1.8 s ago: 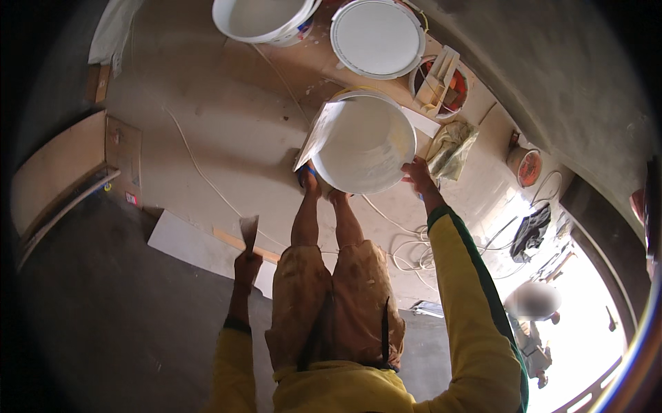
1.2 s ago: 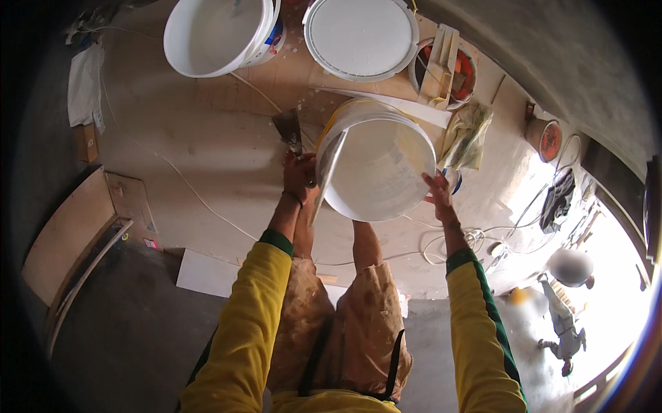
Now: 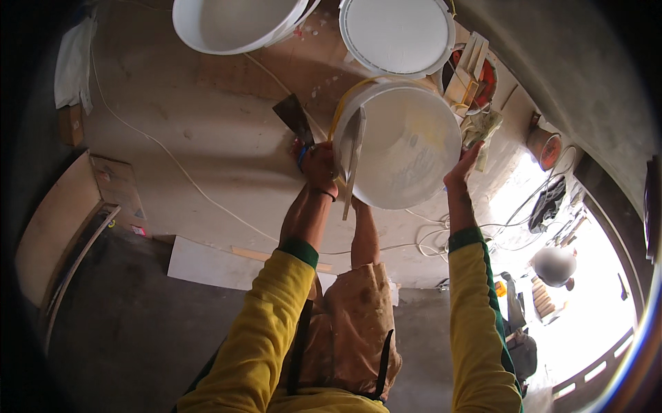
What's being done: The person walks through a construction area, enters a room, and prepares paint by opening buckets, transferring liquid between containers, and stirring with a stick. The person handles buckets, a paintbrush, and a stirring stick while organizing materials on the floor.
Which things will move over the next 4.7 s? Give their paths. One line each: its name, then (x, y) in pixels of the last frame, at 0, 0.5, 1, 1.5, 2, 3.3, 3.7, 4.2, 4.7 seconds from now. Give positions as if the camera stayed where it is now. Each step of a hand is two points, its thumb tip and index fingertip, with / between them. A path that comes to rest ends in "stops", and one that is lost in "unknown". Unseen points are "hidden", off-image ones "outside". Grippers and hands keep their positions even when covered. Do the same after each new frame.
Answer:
large white bucket with yellow handle: (398, 145) (401, 129) (394, 130) stops
metal putty knife: (297, 124) (297, 101) (250, 135) (247, 196) (244, 238) (212, 176) (184, 191) (193, 195) (190, 216)
flat white board: (354, 161) (351, 142) (346, 146) stops
left hand: (329, 151)/(330, 145) (326, 131)/(331, 128) (274, 167)/(273, 160) (278, 225)/(278, 212) (283, 266)/(279, 247) (232, 226)/(231, 215) (204, 237)/(207, 226) (221, 244)/(221, 231) (211, 251)/(216, 236)
right hand: (483, 144)/(452, 134) (464, 131)/(483, 122) (431, 163)/(480, 137) (538, 240)/(512, 192) (415, 293)/(410, 278) unknown

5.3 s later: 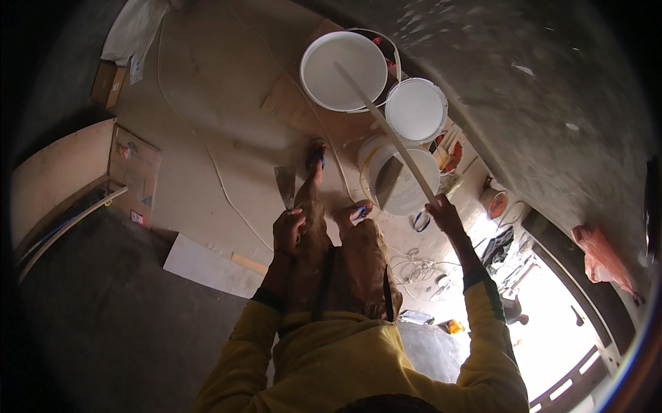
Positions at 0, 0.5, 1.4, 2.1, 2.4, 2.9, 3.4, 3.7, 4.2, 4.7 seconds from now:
metal putty knife: (287, 190) (301, 219) (318, 264) (319, 265) (320, 264) (318, 267) (314, 265) (304, 258) (243, 224) (234, 189)
long white stirring stick: (388, 130) (397, 143) (407, 142) (442, 231) (443, 223) (466, 234) (449, 206) (464, 210) (462, 185) (469, 167)
left hand: (302, 217)/(301, 211) (321, 241)/(317, 235) (337, 280)/(334, 274) (338, 281)/(335, 276) (338, 280)/(336, 276) (337, 282)/(336, 277) (335, 281)/(334, 277) (326, 274)/(325, 269) (263, 246)/(263, 241) (255, 214)/(253, 208)
right hand: (428, 205)/(434, 203) (419, 198)/(425, 203) (422, 207)/(427, 200) (459, 297)/(461, 297) (457, 235)/(459, 228) (472, 224)/(475, 224) (455, 201)/(457, 203) (468, 206)/(469, 205) (462, 185)/(463, 180) (441, 130)/(438, 130)

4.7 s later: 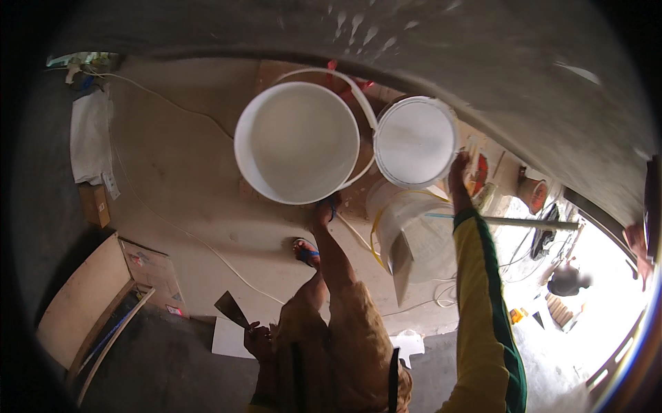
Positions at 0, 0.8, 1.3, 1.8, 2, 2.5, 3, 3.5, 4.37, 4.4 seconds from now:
metal putty knife: (234, 312) (176, 278) (159, 263) (156, 262) (159, 256) (230, 271) (384, 377) (354, 385) (487, 360) (491, 361)
round white bucket lid with label: (416, 141) (419, 137) (362, 148) (304, 143) (303, 142) (298, 135) stops
left hand: (264, 331)/(260, 325) (199, 302)/(195, 296) (176, 291)/(174, 283) (172, 290)/(171, 282) (172, 286)/(171, 279) (227, 306)/(225, 295) (348, 399)/(364, 386) (339, 312)/(334, 301) (509, 294)/(507, 289) (509, 293)/(506, 287)
right hand: (456, 152)/(453, 152) (469, 130)/(465, 128) (305, 225)/(315, 209) (269, 196)/(274, 184) (268, 195)/(268, 182) (254, 326)/(250, 316) (365, 383)/(359, 381) (348, 394)/(345, 390) (486, 368)/(485, 368) (493, 367)/(491, 367)

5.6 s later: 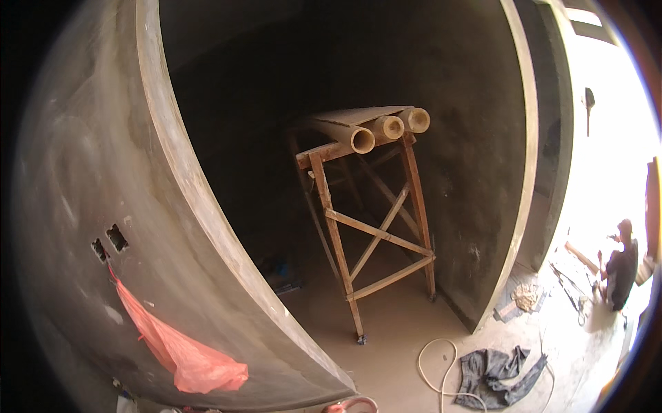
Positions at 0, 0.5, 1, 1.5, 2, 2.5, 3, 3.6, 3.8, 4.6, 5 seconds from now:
small orange paint-stained bucket: (354, 406) (354, 406) (354, 406) (354, 406) (354, 406) outside outside outside outside outside outside
left hand: (365, 360)/(367, 358) (363, 401)/(363, 401) outside outside outside outside outside outside unknown
right hand: outside (478, 411)/outside (479, 411)/(484, 409) (438, 407)/(438, 409) (389, 403)/(392, 404) (371, 401)/(374, 403) outside outside outside outside outside

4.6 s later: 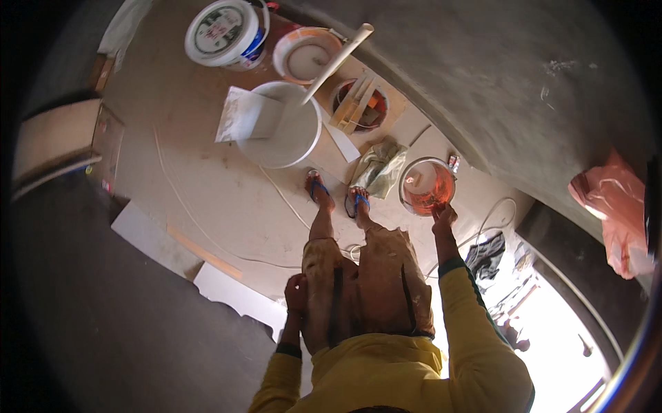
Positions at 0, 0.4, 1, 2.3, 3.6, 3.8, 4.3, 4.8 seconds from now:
large white bucket with yellow handle: (279, 125) (279, 125) (279, 125) (279, 125) (285, 135) (289, 137) (298, 152) (291, 152)
flat white board: (247, 115) (247, 115) (247, 115) (247, 110) (289, 137) (285, 135) (307, 174) (310, 173)
long white stirring stick: (334, 67) (334, 67) (334, 67) (245, 165) (260, 147) (263, 143) (292, 186) (302, 186)
small orange paint-stained bucket: (427, 187) (421, 194) (350, 180) (346, 174) stops
left hand: (304, 280)/(302, 276) (273, 264)/(272, 260) (277, 239)/(272, 232) (230, 131)/(230, 129) (258, 101)/(266, 104) (260, 102)/(266, 108) (266, 135)/(266, 133) (256, 128)/(262, 116)
right hand: (446, 202)/(442, 204) (437, 210)/(432, 210) (361, 191)/(356, 188) (236, 191)/(261, 174) (274, 167)/(274, 175) (270, 163)/(270, 170) (296, 200)/(295, 205) (305, 204)/(306, 208)

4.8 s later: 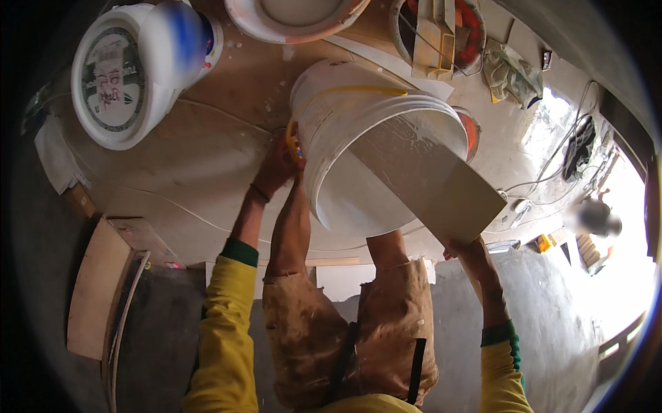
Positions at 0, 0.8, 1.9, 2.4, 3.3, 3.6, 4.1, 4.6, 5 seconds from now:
large white bucket with yellow handle: (379, 153) (372, 165) (361, 167) (361, 157) (356, 157) (367, 162) (357, 181) (333, 176) hidden
flat white board: (432, 184) (433, 200) (433, 251) (457, 235) (436, 228) (415, 225) (380, 213) (371, 214) (313, 218)
long white stirring stick: (478, 290) (479, 263) (472, 246) (464, 236) (445, 255) (427, 254) (372, 268) (363, 263) (304, 264)
left hand: (305, 154)/(297, 126) (292, 98)/(297, 105) (258, 142)/(262, 141) (258, 149)/(254, 151) (266, 141)/(274, 138) (282, 137)/(292, 135) (264, 245)/(253, 216) (237, 211)/(254, 195) unknown
right hand: (449, 241)/(447, 238) (446, 252)/(444, 252) (437, 296)/(444, 258) (455, 273)/(457, 243) (428, 283)/(431, 254) (409, 285)/(415, 251) (365, 274)/(374, 241) (344, 283)/(359, 246) (288, 298)/(289, 260)

